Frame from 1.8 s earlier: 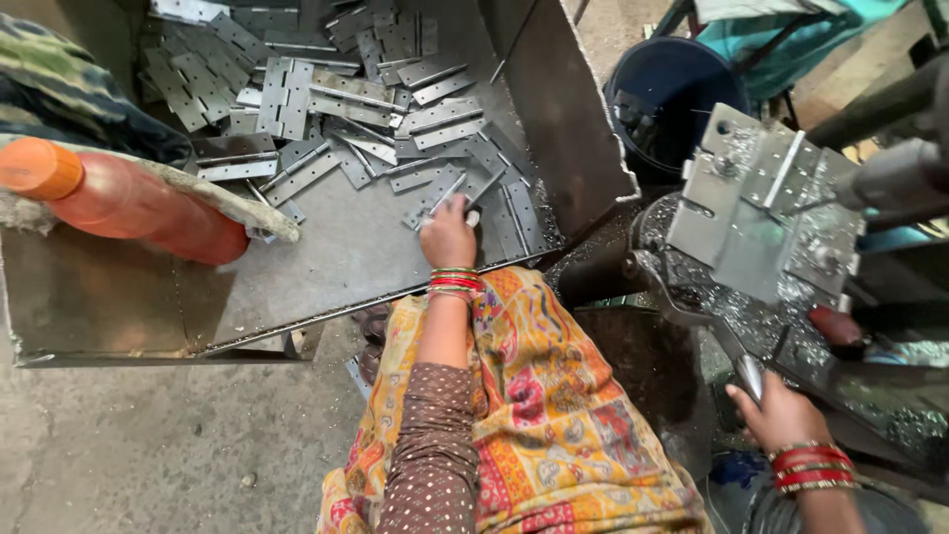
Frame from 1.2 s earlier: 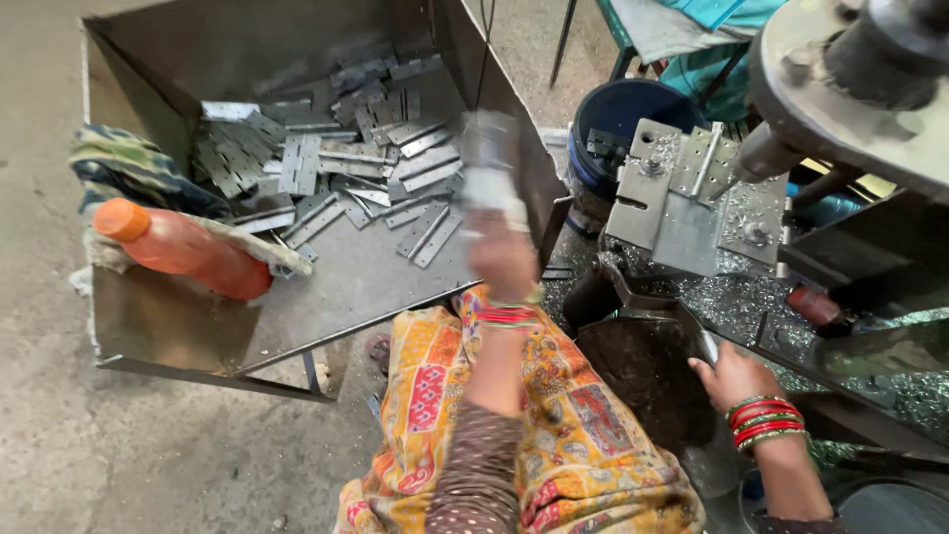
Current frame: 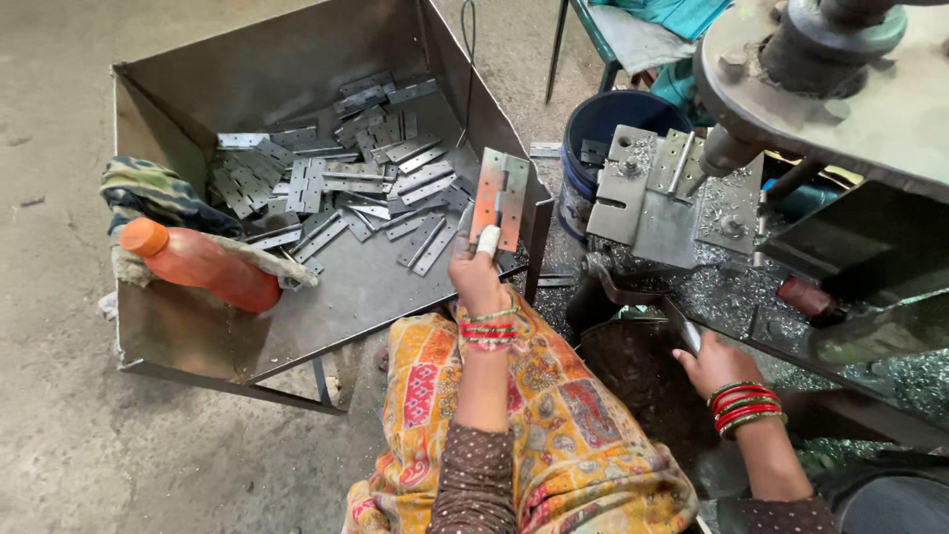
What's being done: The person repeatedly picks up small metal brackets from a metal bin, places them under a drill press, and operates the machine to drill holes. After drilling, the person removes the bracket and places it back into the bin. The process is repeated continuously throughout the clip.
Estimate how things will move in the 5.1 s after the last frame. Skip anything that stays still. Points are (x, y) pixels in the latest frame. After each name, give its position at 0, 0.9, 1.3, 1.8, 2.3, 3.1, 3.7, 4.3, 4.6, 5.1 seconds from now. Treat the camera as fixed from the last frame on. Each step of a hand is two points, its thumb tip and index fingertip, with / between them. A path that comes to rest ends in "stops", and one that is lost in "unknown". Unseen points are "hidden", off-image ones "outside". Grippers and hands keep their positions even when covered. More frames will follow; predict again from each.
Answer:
steel hinge with holes: (681, 163) (681, 163) (708, 159) (700, 163) (706, 163) hidden hidden hidden hidden hidden
steel hinge with holes: (500, 200) (700, 243) (688, 223) (683, 226) (686, 224) (689, 206) (694, 186) (690, 177) (691, 258) (704, 211)
metal drill press lever: (685, 328) (712, 347) (697, 343) (683, 351) (674, 365) (688, 353) (692, 348) (690, 354) (701, 350) (708, 360)
left hand: (492, 228)/(479, 210) (692, 288)/(691, 261) (676, 271)/(673, 248) (671, 279)/(665, 269) (669, 269)/(665, 253) (666, 257)/(668, 245) (672, 235)/(672, 228) (667, 227)/(666, 226) (681, 296)/(681, 277) (703, 237)/(702, 225)
right hand: (678, 352)/(711, 348) (695, 374)/(729, 359) (686, 366)/(717, 358) (669, 373)/(702, 361) (653, 379)/(681, 374) (670, 380)/(705, 365) (673, 373)/(708, 364) (679, 371)/(708, 355) (714, 353)/(735, 338) (722, 356)/(743, 341)

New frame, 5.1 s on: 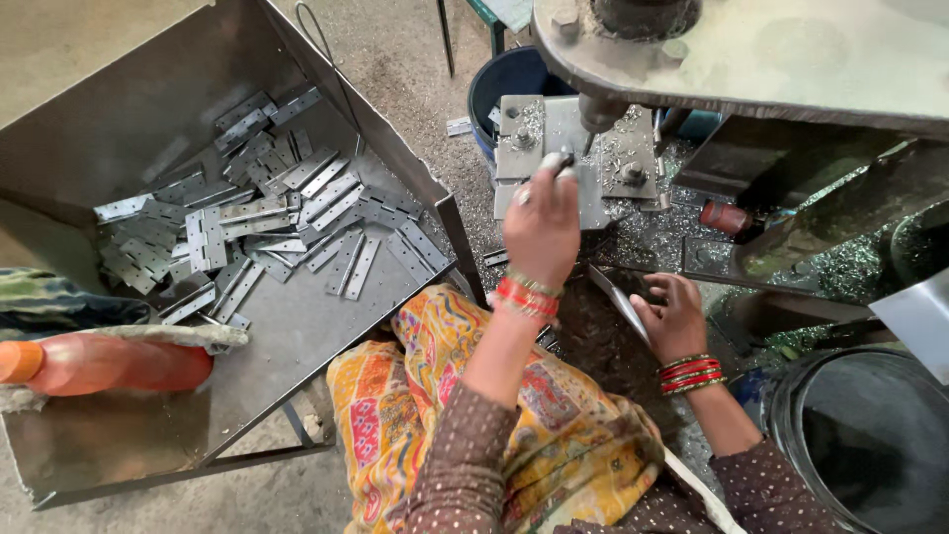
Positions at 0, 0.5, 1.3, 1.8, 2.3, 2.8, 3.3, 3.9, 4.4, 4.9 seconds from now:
steel hinge with holes: (564, 166) (563, 203) (566, 177) (567, 177) (562, 162) (558, 155) (559, 146) (562, 140) (558, 127) (550, 133)
metal drill press lever: (623, 306) (616, 299) (606, 309) (603, 314) (608, 299) (608, 296) (606, 303) (603, 306) (597, 316) (604, 303)
left hand: (570, 193)/(566, 181) (566, 236)/(540, 204) (563, 215)/(555, 200) (562, 215)/(554, 200) (562, 202)/(553, 192) (553, 210)/(547, 196) (555, 201)/(552, 192) (550, 205)/(550, 196) (550, 199)/(551, 189) (346, 269)/(322, 256)
right hand: (634, 299)/(650, 279) (631, 299)/(642, 283) (588, 326)/(616, 304) (589, 327)/(613, 318) (594, 325)/(627, 309) (596, 326)/(629, 307) (597, 332)/(628, 313) (596, 332)/(625, 317) (582, 335)/(606, 322) (604, 293)/(624, 281)

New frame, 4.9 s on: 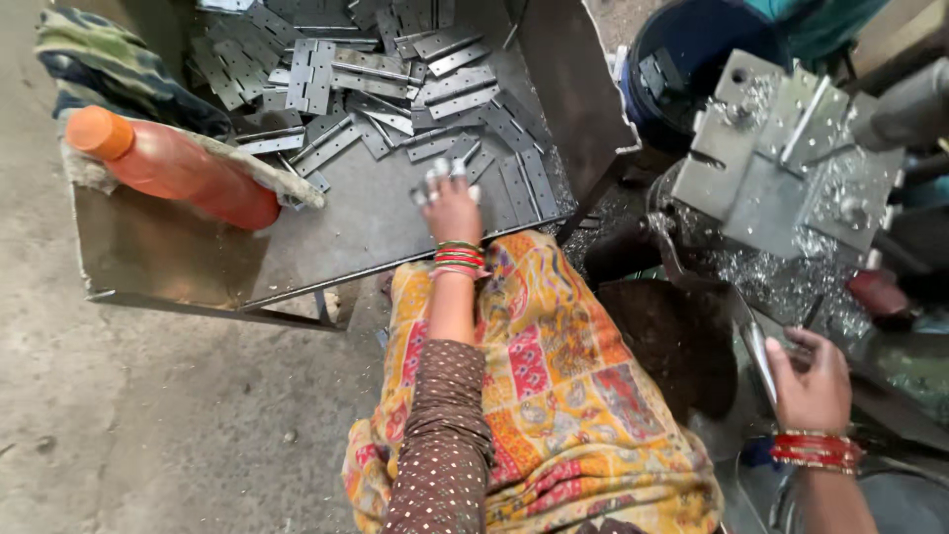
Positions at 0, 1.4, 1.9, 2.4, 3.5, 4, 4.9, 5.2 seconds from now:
steel hinge with holes: (804, 122) (804, 122) (804, 122) (804, 122) (804, 122) (795, 120) (801, 95) hidden
steel hinge with holes: (463, 163) (453, 208) (422, 231) (588, 145) (778, 214) (789, 205) (793, 172) (798, 172)
metal drill press lever: (756, 349) (734, 347) (739, 333) (736, 336) (734, 340) (731, 341) (702, 350) (727, 339)
left hand: (476, 185)/(457, 159) (455, 205)/(458, 189) (398, 203)/(384, 189) (517, 152)/(501, 136) (774, 258)/(746, 216) (758, 245)/(752, 214) (749, 225)/(748, 200) (745, 234)/(747, 214)
right hand: (767, 340)/(792, 335) (741, 348)/(754, 350) (749, 356)/(763, 346) (744, 353)/(758, 345) (740, 358)/(759, 348) (725, 358)/(755, 341) (684, 359)/(714, 358) (699, 361)/(737, 356)

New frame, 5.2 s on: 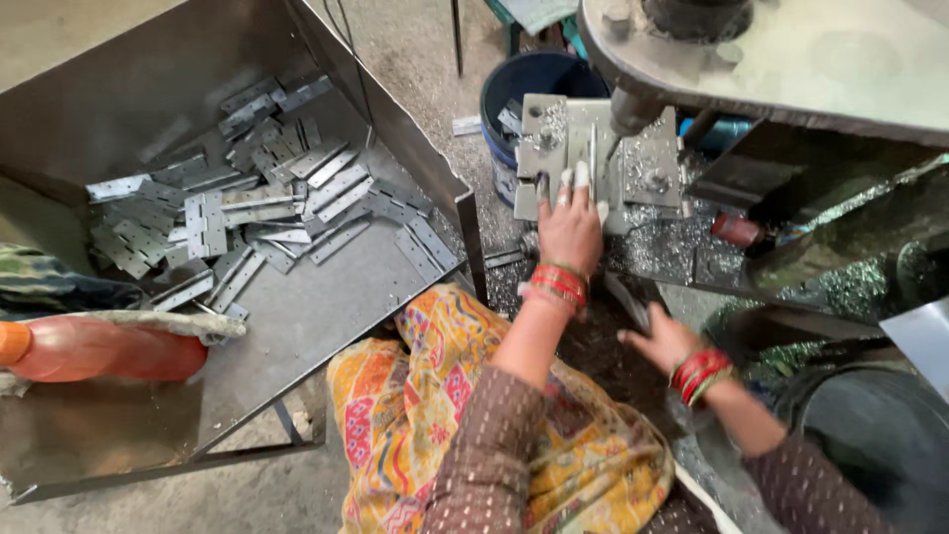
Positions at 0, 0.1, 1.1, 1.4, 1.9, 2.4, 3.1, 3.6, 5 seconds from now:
steel hinge with holes: (593, 156) (596, 146) (596, 124) (597, 187) (608, 186) (586, 192) (599, 181) (597, 180) (601, 143)
left hand: (589, 215)/(587, 199) (591, 207)/(590, 195) (586, 175)/(585, 171) (598, 247)/(597, 232) (612, 211)/(608, 204) (592, 234)/(569, 206) (592, 223)/(584, 202) (595, 223)/(585, 208) (593, 204)/(588, 189)
right hand: (617, 334)/(649, 318) (618, 332)/(651, 320) (611, 341)/(636, 320) (644, 311)/(666, 294) (650, 308)/(672, 291) (647, 310)/(666, 291) (608, 337)/(641, 311) (613, 337)/(637, 320) (614, 345)/(639, 327)

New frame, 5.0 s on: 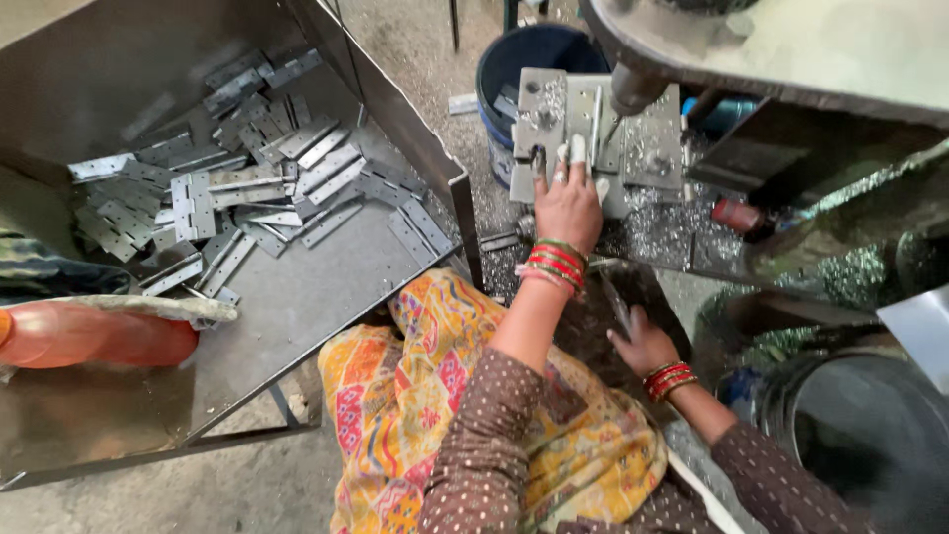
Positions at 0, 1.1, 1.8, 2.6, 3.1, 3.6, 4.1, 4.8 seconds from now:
steel hinge with holes: (596, 123) (595, 105) (595, 105) (595, 105) (595, 105) (595, 105) (595, 92) (592, 73)
steel hinge with holes: (420, 233) (421, 228) (393, 242) (435, 168) (545, 187) (593, 189) (593, 164) (592, 133)
metal drill press lever: (618, 307) (645, 293) (641, 299) (631, 291) (627, 292) (633, 287) (629, 296) (624, 308)
left hand: (586, 188)/(582, 171) (408, 197)/(376, 184) (363, 231)/(357, 233) (415, 209)/(420, 207) (514, 225)/(516, 208) (582, 246)/(581, 213) (585, 219)/(578, 196) (596, 190)/(586, 182)
right hand: (605, 330)/(631, 313) (632, 322)/(661, 317) (627, 322)/(651, 315) (620, 317)/(650, 308) (618, 317)/(644, 300) (621, 315)/(651, 297) (613, 322)/(643, 307) (615, 323)/(644, 317)

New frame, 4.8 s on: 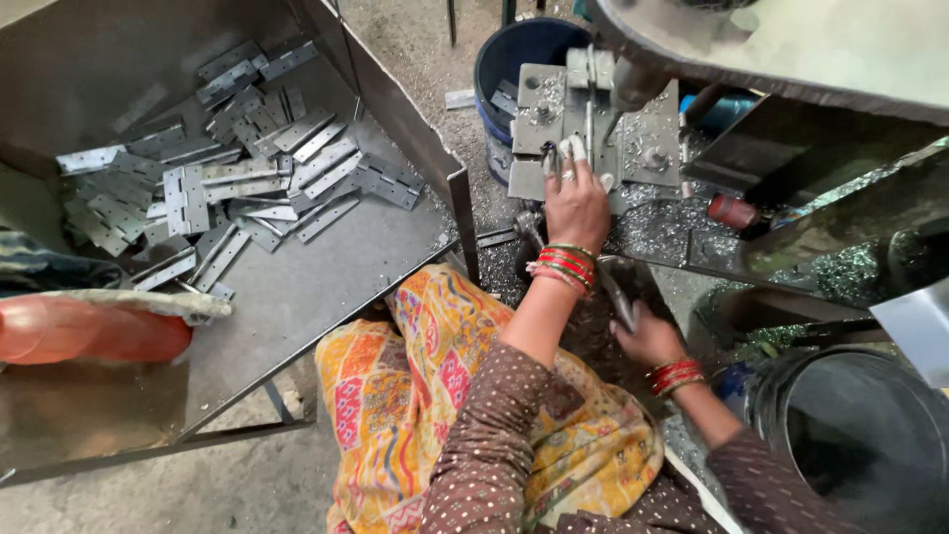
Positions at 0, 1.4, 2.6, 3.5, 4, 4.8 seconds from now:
steel hinge with holes: (590, 129) (596, 118) (620, 209) (595, 170) (593, 158) (595, 128)
metal drill press lever: (620, 303) (616, 301) (629, 291) (625, 281) (612, 299) (624, 289)
left hand: (593, 185)/(584, 178) (585, 186)/(582, 181) (610, 233)/(610, 225) (596, 210)/(582, 190) (589, 204)/(577, 185) (587, 193)/(582, 181)
right hand: (611, 317)/(639, 312) (603, 323)/(629, 309) (640, 289)/(668, 269) (638, 292)/(657, 269) (600, 319)/(624, 302) (610, 319)/(640, 303)

